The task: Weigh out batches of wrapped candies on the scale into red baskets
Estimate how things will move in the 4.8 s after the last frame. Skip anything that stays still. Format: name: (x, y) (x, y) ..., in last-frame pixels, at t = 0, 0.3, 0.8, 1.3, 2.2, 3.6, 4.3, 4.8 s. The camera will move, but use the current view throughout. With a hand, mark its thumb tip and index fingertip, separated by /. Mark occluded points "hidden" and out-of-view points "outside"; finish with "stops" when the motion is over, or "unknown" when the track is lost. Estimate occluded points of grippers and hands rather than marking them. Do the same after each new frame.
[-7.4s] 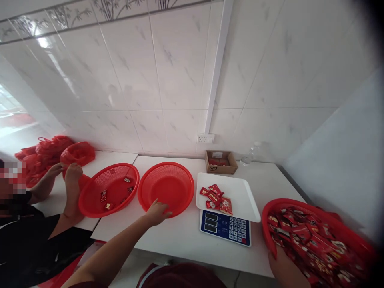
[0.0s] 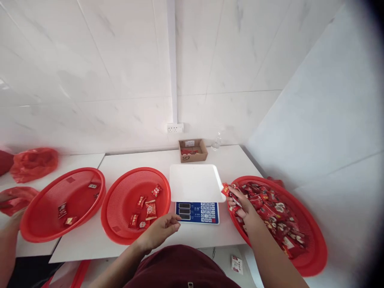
bunch of red wrapped candies: hidden (201, 186) (191, 183) (180, 183) (190, 191) stops
few red wrapped candies: hidden hidden hidden hidden (213, 179) (206, 187) (201, 196) (198, 183)
left hand: (182, 225)/(181, 221) (165, 223)/(167, 219) (159, 221)/(162, 218) (151, 224)/(155, 220) (155, 228)/(159, 223) (157, 233)/(160, 228) stops

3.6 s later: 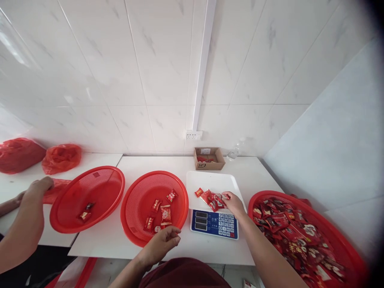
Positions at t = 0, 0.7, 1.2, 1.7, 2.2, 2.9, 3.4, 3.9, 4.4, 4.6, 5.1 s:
red plastic basket: (88, 198) (88, 198) (88, 198) (88, 198) (88, 198) (88, 198) (88, 198) (88, 198) (80, 198) (86, 190) (124, 174)
red plastic basket: (154, 208) (154, 208) (154, 208) (154, 208) (154, 208) (154, 208) (156, 207) (153, 178) (143, 204) (138, 221) (87, 239)
few red wrapped candies: (226, 197) (221, 206) (217, 192) (225, 197) (234, 204) (196, 240) hidden hidden hidden hidden hidden
left hand: (182, 238)/(182, 234) (182, 240)/(182, 236) (182, 239)/(182, 235) (180, 241)/(180, 236) (180, 241)/(179, 236) (195, 236)/(194, 246) (167, 246)/(168, 232) (148, 203)/(148, 202) (119, 197)/(114, 194) (118, 198)/(117, 193) (109, 200)/(119, 198)
right hand: (222, 198)/(220, 195) (216, 209)/(217, 206) (216, 191)/(215, 192) (199, 192)/(200, 194) (227, 201)/(228, 195) (191, 246)/(186, 228) (261, 229)/(272, 220) (252, 235)/(258, 227) (253, 236)/(258, 229) stops

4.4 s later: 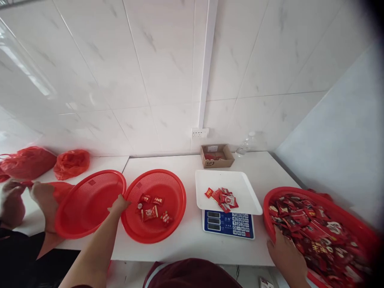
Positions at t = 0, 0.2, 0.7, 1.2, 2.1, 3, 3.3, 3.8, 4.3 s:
red plastic basket: (91, 203) (97, 195) (133, 177) (145, 176) (169, 194) (169, 201) stops
red plastic basket: (153, 206) (149, 223) (101, 245) (95, 242) (95, 242) (95, 242) (90, 247) (100, 221) (112, 199)
bunch of red wrapped candies: (222, 198) (222, 198) (222, 198) (223, 198) (226, 181) (172, 207) stops
left hand: (129, 200)/(124, 197) (128, 201)/(126, 196) (119, 204)/(129, 201) (152, 200)/(153, 193) (157, 227)/(167, 222) (157, 232)/(162, 217) (137, 237)/(137, 215) (131, 221)/(135, 201) (130, 212)/(137, 193)
right hand: (271, 237)/(275, 228) (272, 238)/(275, 228) (273, 238)/(275, 228) (231, 209)/(235, 198) (223, 181)/(222, 178) (210, 191)/(207, 190) (204, 195)/(202, 188) unknown

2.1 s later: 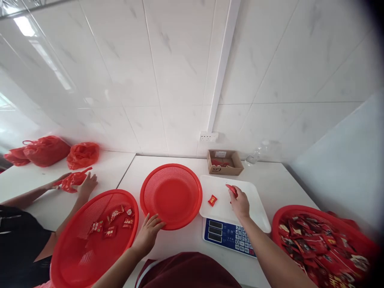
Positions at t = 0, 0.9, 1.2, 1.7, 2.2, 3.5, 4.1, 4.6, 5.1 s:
red plastic basket: (171, 196) (170, 205) stops
red plastic basket: (95, 238) (95, 238) (90, 241) (102, 215) (114, 195) (110, 194) stops
bunch of red wrapped candies: (232, 190) (172, 212) stops
left hand: (156, 228)/(166, 224) (156, 233)/(162, 218) (136, 234)/(138, 212) (131, 218)/(137, 198) (131, 208)/(140, 191) unknown
right hand: (229, 190)/(228, 186) (214, 199)/(211, 196) (207, 202)/(206, 195) unknown

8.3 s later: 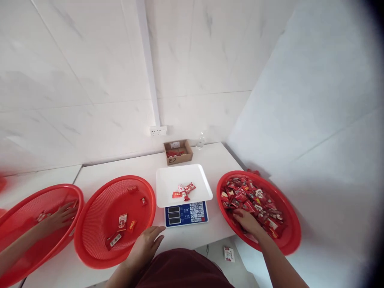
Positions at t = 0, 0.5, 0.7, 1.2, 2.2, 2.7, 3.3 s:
few dark red wrapped candies: hidden hidden hidden (237, 220) (230, 211) (243, 205) (202, 193)
left hand: (162, 235)/(166, 229) (181, 239)/(185, 234) (186, 242)/(190, 236) (187, 246)/(190, 239) (184, 238)/(188, 231) (173, 244)/(178, 236) (167, 249)/(172, 239)
right hand: (235, 213)/(232, 212) (230, 218)/(227, 216) (231, 215)/(227, 216) (235, 218)/(235, 221) (227, 215)/(227, 210) (241, 205)/(237, 200) (200, 195)/(198, 186)

